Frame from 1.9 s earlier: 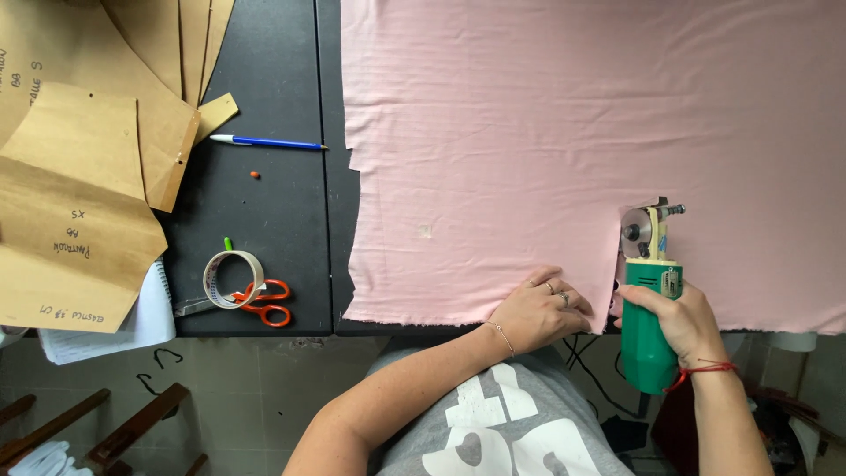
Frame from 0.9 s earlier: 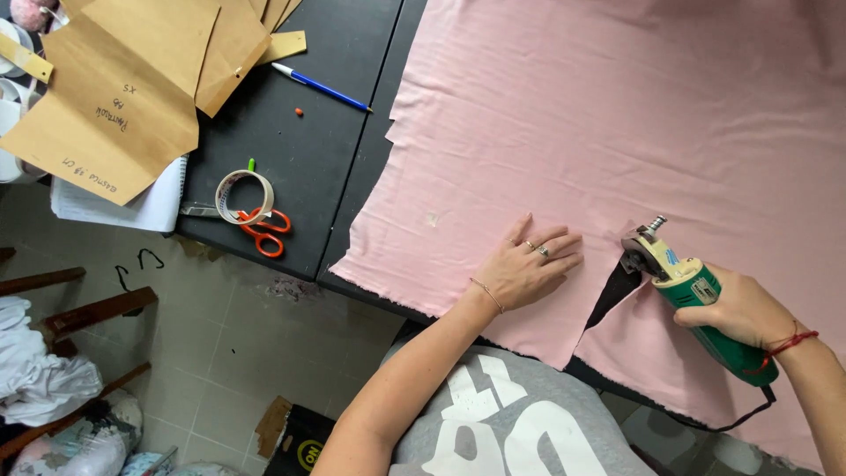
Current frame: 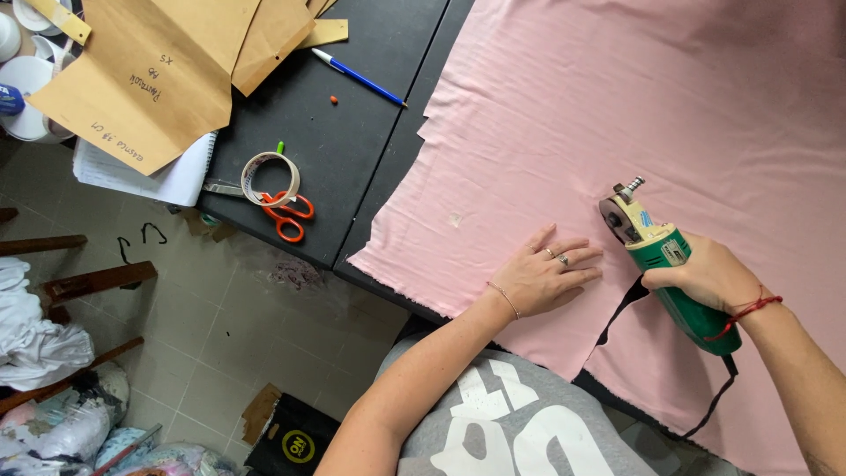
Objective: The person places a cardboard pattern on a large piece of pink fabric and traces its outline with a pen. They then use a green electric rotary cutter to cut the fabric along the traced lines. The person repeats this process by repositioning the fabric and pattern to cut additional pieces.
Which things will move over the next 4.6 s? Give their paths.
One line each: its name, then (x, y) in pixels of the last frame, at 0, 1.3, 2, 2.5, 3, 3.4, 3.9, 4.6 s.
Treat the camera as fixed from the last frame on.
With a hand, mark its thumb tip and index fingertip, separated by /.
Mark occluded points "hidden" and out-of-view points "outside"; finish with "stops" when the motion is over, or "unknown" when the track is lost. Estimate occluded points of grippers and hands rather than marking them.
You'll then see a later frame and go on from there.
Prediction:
green electric rotary cutter: (668, 268) (654, 146) (602, 148) (536, 137) (484, 127) (535, 199) (691, 419) (666, 386)
left hand: (586, 284)/(601, 270) (533, 220)/(542, 195) (532, 218)/(538, 195) (530, 217)/(537, 190) (527, 213)/(533, 188) (488, 233)/(478, 187) (545, 373)/(549, 374) (559, 376)/(578, 377)
right hand: (646, 285)/(656, 265) (662, 176)/(616, 143) (601, 177)/(578, 159) (536, 166)/(530, 151) (482, 154)/(484, 136) (524, 231)/(521, 190) (682, 449)/(663, 395) (664, 414)/(644, 364)

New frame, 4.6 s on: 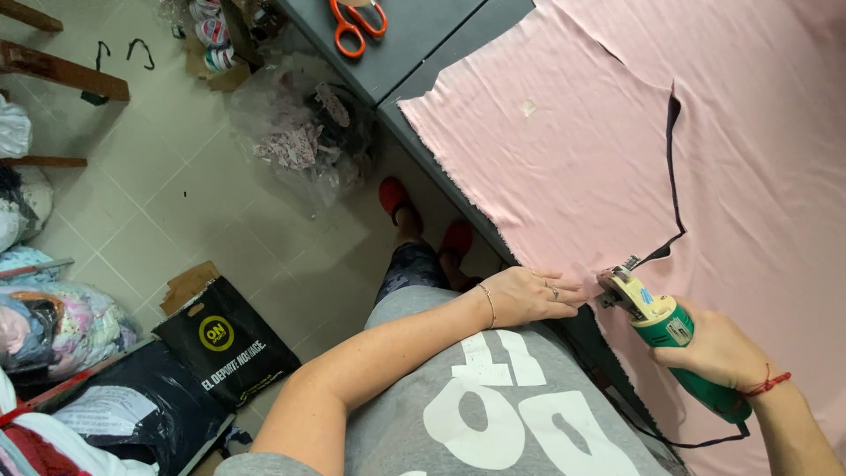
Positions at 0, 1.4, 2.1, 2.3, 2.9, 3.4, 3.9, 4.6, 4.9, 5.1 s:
green electric rotary cutter: (668, 333) (560, 231) (524, 261) (525, 257) (527, 189) (496, 156) (431, 156) (442, 100) (465, 63) (496, 64)
pink fabric scrap strip: hidden (529, 258) (479, 210) (480, 212) (481, 200) (464, 166) (447, 156) (455, 137) (466, 125) (466, 123)
left hand: (555, 304)/(573, 311) (555, 296)/(578, 308) (465, 186)/(467, 184) (461, 186)/(467, 184) (454, 177)/(463, 187) (418, 94)/(421, 97) (427, 75)/(420, 67) (423, 63)/(423, 69) (423, 67)/(421, 70) (422, 70)/(418, 72)
right hand: (658, 355)/(649, 312) (555, 255)/(556, 231) (497, 274)/(518, 259) (501, 266)/(522, 261) (504, 206)/(521, 187) (475, 171)/(493, 156) (411, 129)/(429, 152) (409, 55)/(432, 110) (432, 17)/(449, 75) (477, 21)/(490, 75)

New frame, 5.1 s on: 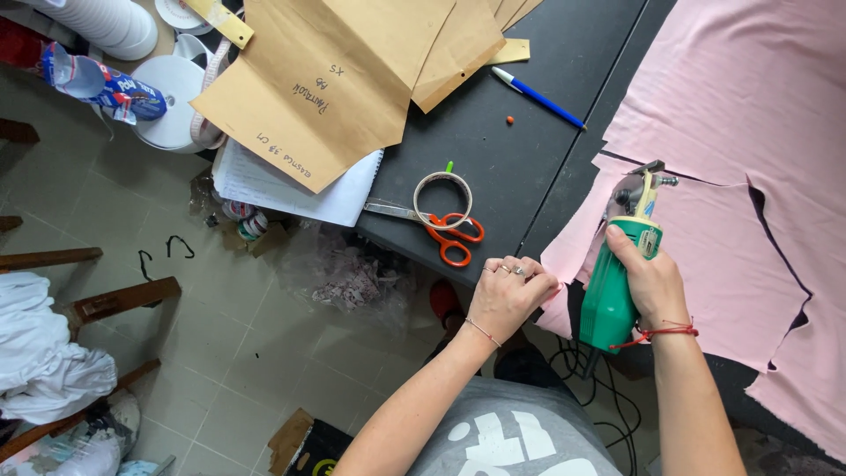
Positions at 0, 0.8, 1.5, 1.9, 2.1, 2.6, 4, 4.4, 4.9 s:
green electric rotary cutter: (625, 255) (618, 278) (769, 390) (807, 377) (768, 335) (693, 282) (639, 287) stops
large pink fabric sheet: (760, 132) (760, 132) (760, 132) (760, 132) (760, 132) (760, 132) (812, 173) (798, 202) outside
small pink fabric cutout: (701, 262) (701, 262) (701, 262) (756, 285) (705, 264) outside (368, 108) stops
pink fabric scrap strip: (563, 262) (455, 300) (365, 276) (365, 276) (365, 276) (365, 276) hidden hidden hidden
left hand: (558, 280)/(553, 282) (393, 346)/(398, 341) (595, 277)/(586, 250) (724, 275)/(715, 263) (687, 269)/(711, 225) (377, 104)/outside (655, 130)/(635, 91) (701, 168)/(676, 164) unknown
right hand: (599, 231)/(612, 255) (598, 276)/(595, 268) (747, 381)/(757, 375) (785, 377)/(807, 375) (737, 347)/(774, 349) (670, 297)/(718, 290) (827, 338)/outside (843, 404)/(836, 390) unknown

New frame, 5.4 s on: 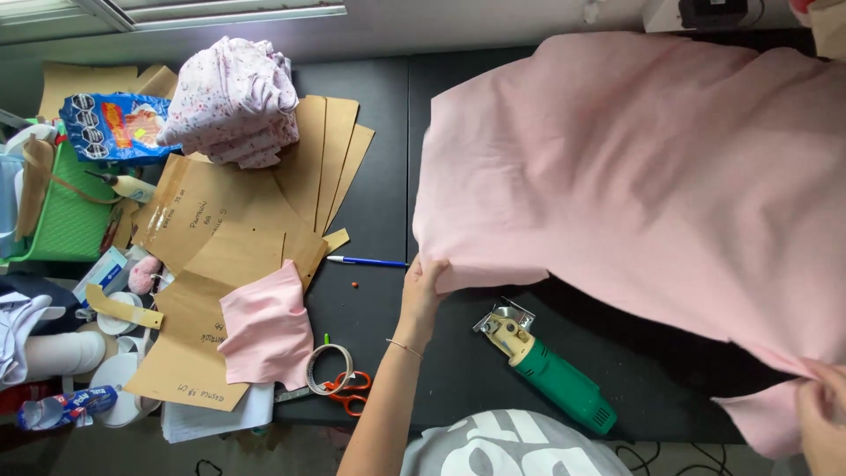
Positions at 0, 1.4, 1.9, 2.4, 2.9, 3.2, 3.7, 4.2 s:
green electric rotary cutter: (546, 370) (546, 370) (546, 370) (546, 370) (546, 370) (546, 370) (540, 361) (538, 397)
large pink fabric sheet: (648, 198) (611, 184) (620, 192) (581, 175) (566, 166) (568, 150) (587, 194) (605, 220)
left hand: (447, 261)/(448, 246) (500, 207)/(504, 205) (525, 154)/(509, 168) (418, 43)/(416, 62) (428, 58)/(420, 51) (429, 190)/(423, 177) (431, 301)/(423, 309) (441, 289)/(438, 292)

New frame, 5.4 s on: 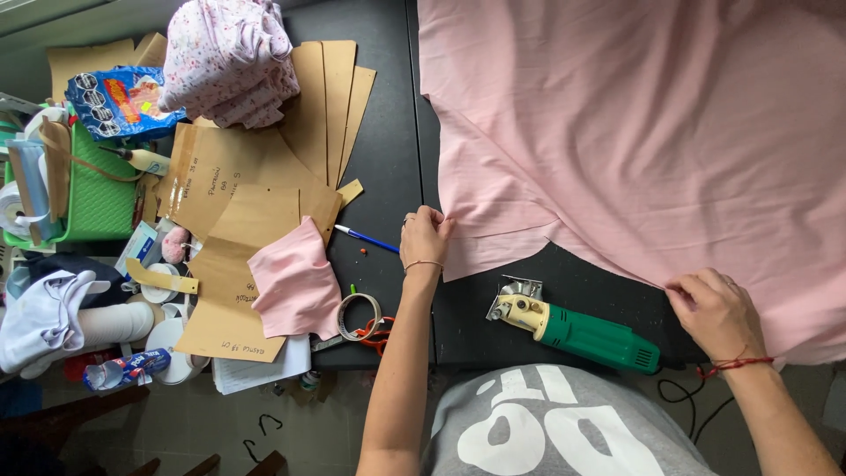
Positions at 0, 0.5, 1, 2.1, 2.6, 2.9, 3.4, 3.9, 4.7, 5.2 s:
large pink fabric sheet: (648, 145) (658, 146) (629, 134) (597, 107) (624, 133) (624, 133) (646, 139) (654, 129) (679, 96) (488, 130)
left hand: (448, 221)/(439, 225) (519, 171)/(519, 162) (452, 231)/(447, 230) outside outside (425, 191)/(417, 174) (463, 268)/(453, 272) (474, 270)/(461, 267) (514, 122)/(505, 93) (514, 122)/(505, 90)
right hand: (672, 291)/(671, 284) (542, 144)/(550, 124) (638, 70)/(636, 25) (515, 177)/(499, 193) (507, 242)/(494, 233) (677, 277)/(676, 262) (744, 292)/(730, 281) (701, 299)/(701, 299) (825, 165)/(831, 164) (701, 132)/(712, 125)

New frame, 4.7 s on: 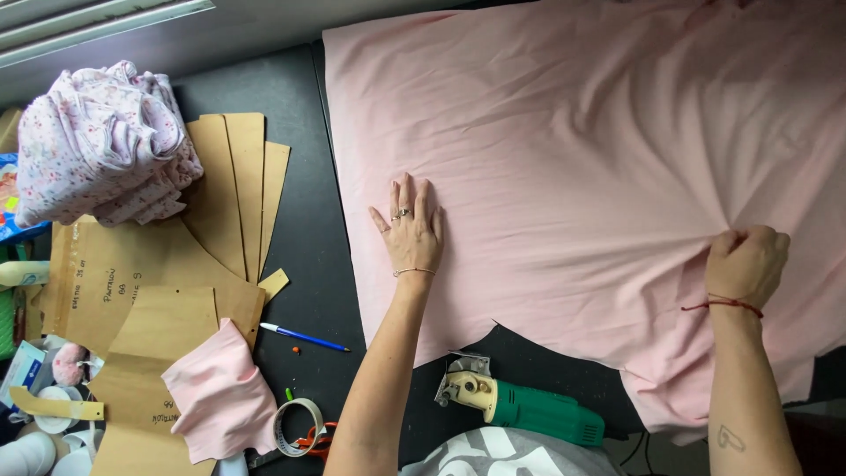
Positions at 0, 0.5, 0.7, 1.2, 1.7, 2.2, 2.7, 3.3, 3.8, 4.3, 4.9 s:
large pink fabric sheet: (595, 192) (403, 252) stops
small pink fabric cutout: (219, 394) (219, 394) (219, 394) (219, 394) (213, 385) (235, 428) (257, 413) stops
blue and white pen: (304, 337) (304, 337) (304, 337) (304, 337) (306, 339) (466, 362) (524, 370) (553, 361) (616, 290) (562, 217) (586, 214)
brown cardboard pattern marked XS: (152, 383) (152, 383) (152, 383) (152, 383) (152, 383) (152, 383) (169, 381) (129, 407) (422, 241) (472, 230) (479, 233)
left hand: (437, 209)/(425, 181) (438, 208)/(424, 177) (445, 237)/(425, 204) (385, 388)/(392, 375) (265, 392)/(233, 383) (229, 454)/(238, 452) (225, 342)/(224, 323) (147, 403)/(110, 372) (444, 345)/(462, 344) (376, 305)/(377, 303) (398, 299)/(375, 268)
right hand: (732, 237)/(737, 236) (620, 222)/(628, 216) (497, 253)/(504, 221) (438, 307)/(431, 289) (345, 352)/(324, 334) (411, 360)/(419, 371) (464, 354)/(461, 363) (497, 335)/(489, 342) (590, 265)/(552, 270) (556, 241)/(566, 233) (570, 238)/(584, 227)

